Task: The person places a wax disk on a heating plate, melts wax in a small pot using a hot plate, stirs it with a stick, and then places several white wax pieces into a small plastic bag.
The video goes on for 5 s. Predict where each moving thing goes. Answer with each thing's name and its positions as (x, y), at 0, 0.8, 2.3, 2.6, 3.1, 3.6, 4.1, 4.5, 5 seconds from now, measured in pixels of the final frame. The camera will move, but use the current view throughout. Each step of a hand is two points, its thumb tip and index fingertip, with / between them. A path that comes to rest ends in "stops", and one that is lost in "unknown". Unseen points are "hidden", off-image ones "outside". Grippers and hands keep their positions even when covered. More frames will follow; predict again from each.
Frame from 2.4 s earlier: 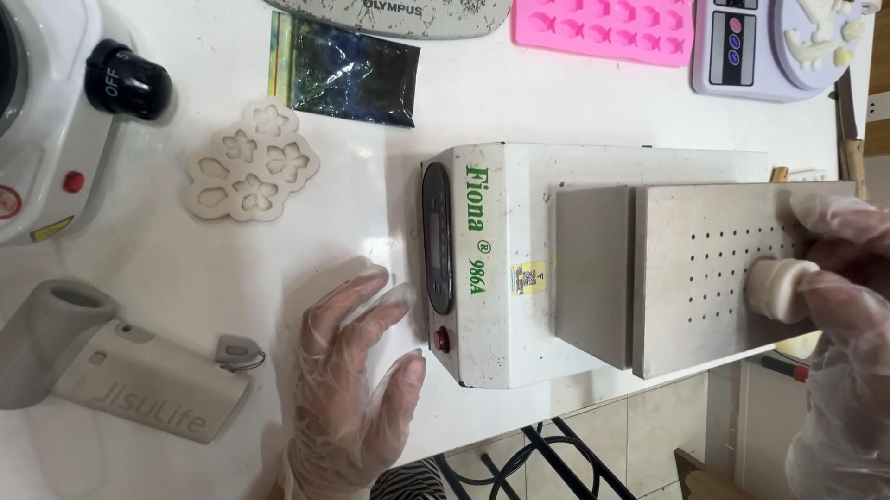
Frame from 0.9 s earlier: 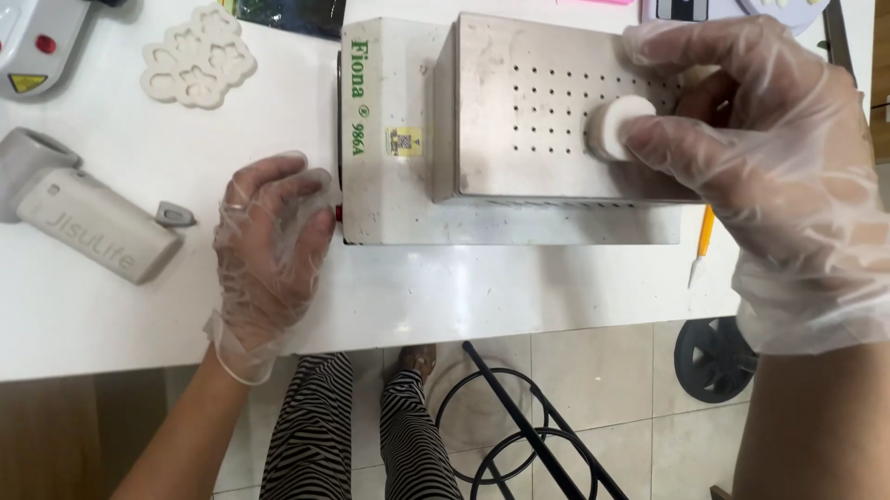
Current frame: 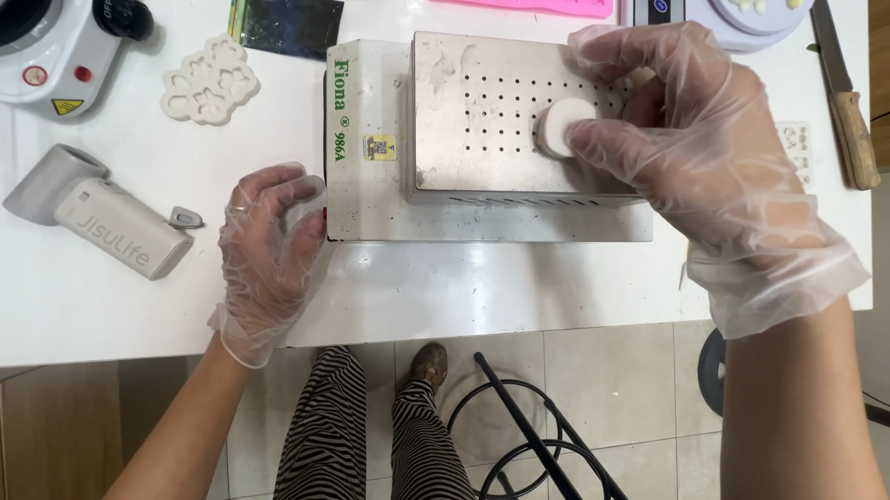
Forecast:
small white wax disk: (567, 128) (564, 122) (586, 135) (589, 139) (582, 145) (574, 133) (574, 133) (574, 133) (571, 126)
left hand: (327, 215)/(318, 194) (323, 212)/(316, 190) (308, 198)/(315, 188) (310, 197)/(320, 181) (323, 198)/(324, 183) (254, 256)/(267, 234) outside/(403, 373) (607, 244)/(621, 100) (596, 218)/outside
right hand: (570, 139)/(580, 55) (567, 126)/(577, 46) (615, 149)/(623, 70) (615, 155)/(618, 74) (599, 172)/(604, 85) (756, 364)/(762, 280) outside outside outside

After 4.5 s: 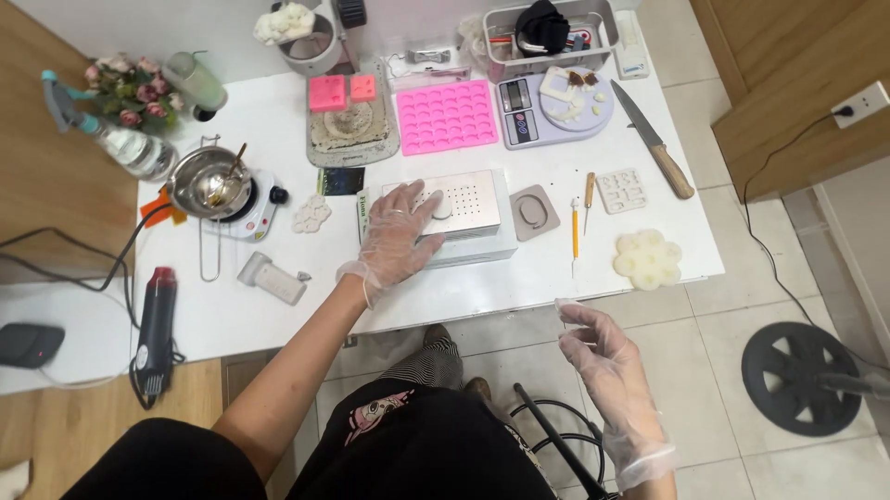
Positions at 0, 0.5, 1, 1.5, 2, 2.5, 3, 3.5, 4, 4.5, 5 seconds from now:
small white wax disk: (441, 206) (437, 203) (439, 208) (438, 220) (402, 194) (180, 160) outside outside outside outside outside
left hand: (440, 240)/(439, 194) (442, 233)/(436, 159) (445, 230)/(447, 171) (442, 229)/(443, 188) (405, 207)/(400, 151) (192, 165)/(160, 115) outside outside outside outside (225, 121)/(243, 117)
right hand: (564, 348)/(559, 310) (528, 303)/(529, 271) (496, 281)/(501, 253) (504, 232)/(497, 212) (514, 206)/(503, 189) (480, 174)/(468, 161) (440, 211)/(446, 198) (471, 232)/(475, 214) (458, 214)/(462, 196) (473, 213)/(476, 195) (428, 232)/(435, 214)

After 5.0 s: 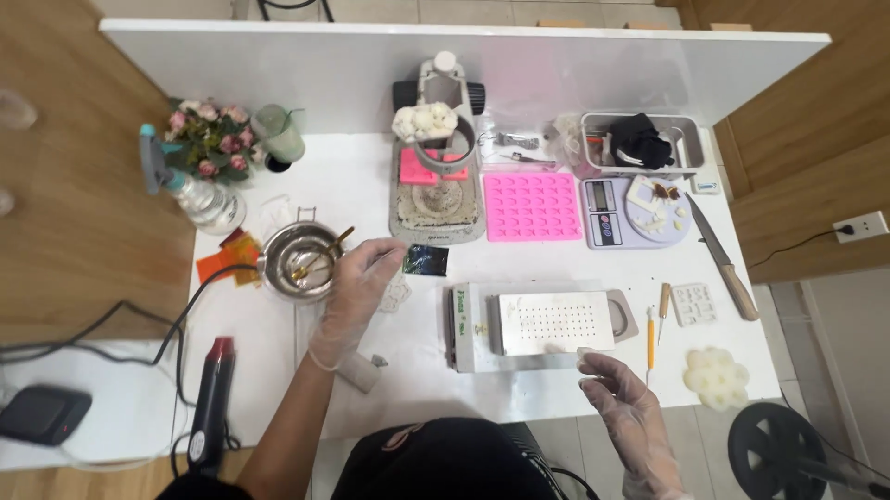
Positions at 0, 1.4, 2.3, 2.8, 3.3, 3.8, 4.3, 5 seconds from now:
left hand: (401, 255)/(405, 242) outside outside outside outside unknown
right hand: (584, 388)/(581, 361) outside outside outside outside unknown

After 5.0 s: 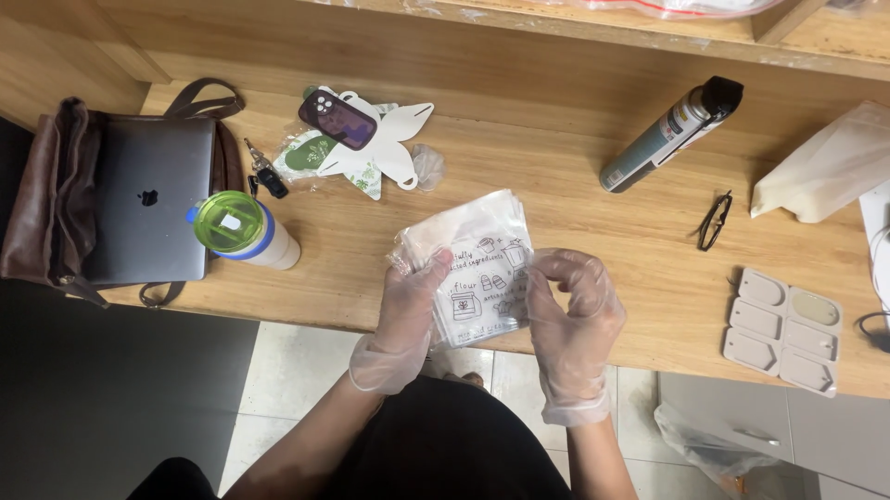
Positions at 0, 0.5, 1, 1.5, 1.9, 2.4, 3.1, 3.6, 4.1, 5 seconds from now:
pack of printed plastic bags: (466, 265) (408, 234) (363, 119) (459, 136) hidden hidden hidden hidden hidden hidden
single small printed plastic bag: (483, 285) (588, 236) (609, 310) (722, 399) outside outside outside outside outside outside
left hand: (457, 256)/(443, 251) (384, 221)/(396, 225) (344, 149)/(349, 145) (698, 403)/(723, 375) outside outside outside outside outside outside
right hand: (531, 268)/(533, 266) (632, 237)/(639, 243) (652, 321)/(655, 317) (771, 433)/(780, 419) outside outside outside outside outside outside

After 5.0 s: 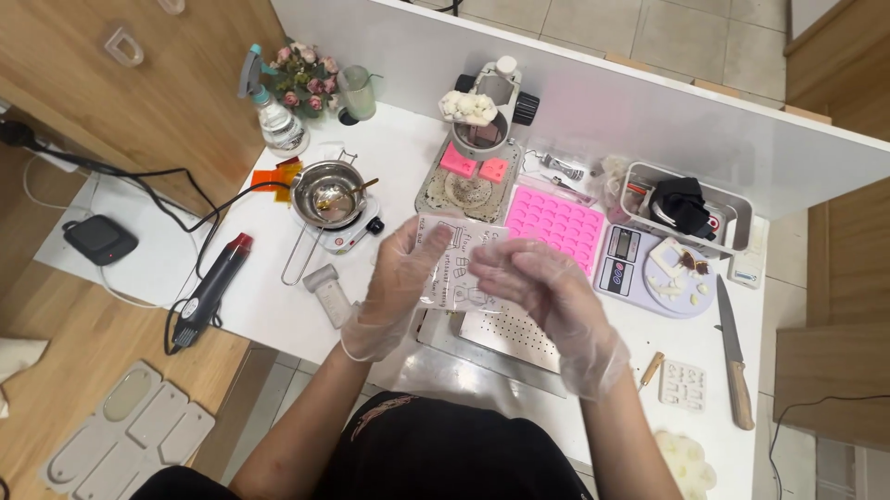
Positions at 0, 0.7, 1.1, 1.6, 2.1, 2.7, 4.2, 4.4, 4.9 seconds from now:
single small printed plastic bag: (462, 265) (459, 270) (457, 263) (454, 240) (391, 180) (389, 160) (435, 153) stops
white floral wax piece: (469, 107) (469, 107) (469, 107) (469, 107) (469, 107) (460, 111) (456, 165) (449, 167) (445, 158)
left hand: (459, 223)/(458, 215) (442, 189)/(453, 215) (403, 200)/(465, 204) (410, 210)/(465, 194) (339, 142)/(374, 129) (340, 126)/(371, 111) (394, 130)/(404, 107) (394, 132)/(411, 114) (393, 124)/(413, 94)
right hand: (520, 259)/(498, 253) (547, 247)/(460, 240) (554, 233)/(465, 228) (525, 223)/(458, 207) (475, 154)/(493, 116) (472, 126)/(468, 79) (439, 187)/(490, 137) (431, 192)/(487, 140) (465, 199)/(487, 179)

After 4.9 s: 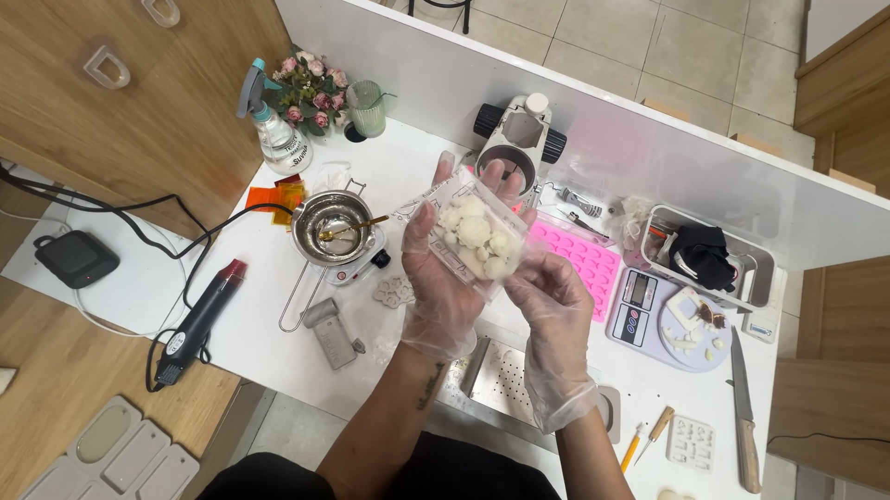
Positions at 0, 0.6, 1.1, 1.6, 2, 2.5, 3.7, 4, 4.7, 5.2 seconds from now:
single small printed plastic bag: (473, 232) (474, 220) (490, 245) (493, 327) (498, 318) (547, 369) (608, 405) (593, 419) (571, 397) (572, 394)
white floral wax piece: (480, 237) (477, 222) (492, 249) (490, 332) (504, 318) (552, 374) (612, 422) (597, 441) (573, 416) hidden
left hand: (425, 200)/(446, 156) (451, 223)/(463, 149) (428, 259)/(489, 193) (400, 261)/(488, 281) (400, 298)/(475, 286) (533, 345)/(538, 319) (596, 399)/(608, 394) (581, 391)/(588, 384) (566, 365)/(575, 369) (573, 370)/(571, 376)
right hand: (497, 280)/(523, 258) (505, 259)/(537, 233) (549, 239)/(549, 239) (518, 274)/(508, 279) (594, 289)/(553, 289) (599, 340)/(603, 344) (638, 380)/(643, 366) (588, 416)/(601, 402) (578, 385)/(589, 383) (570, 384)/(585, 375)

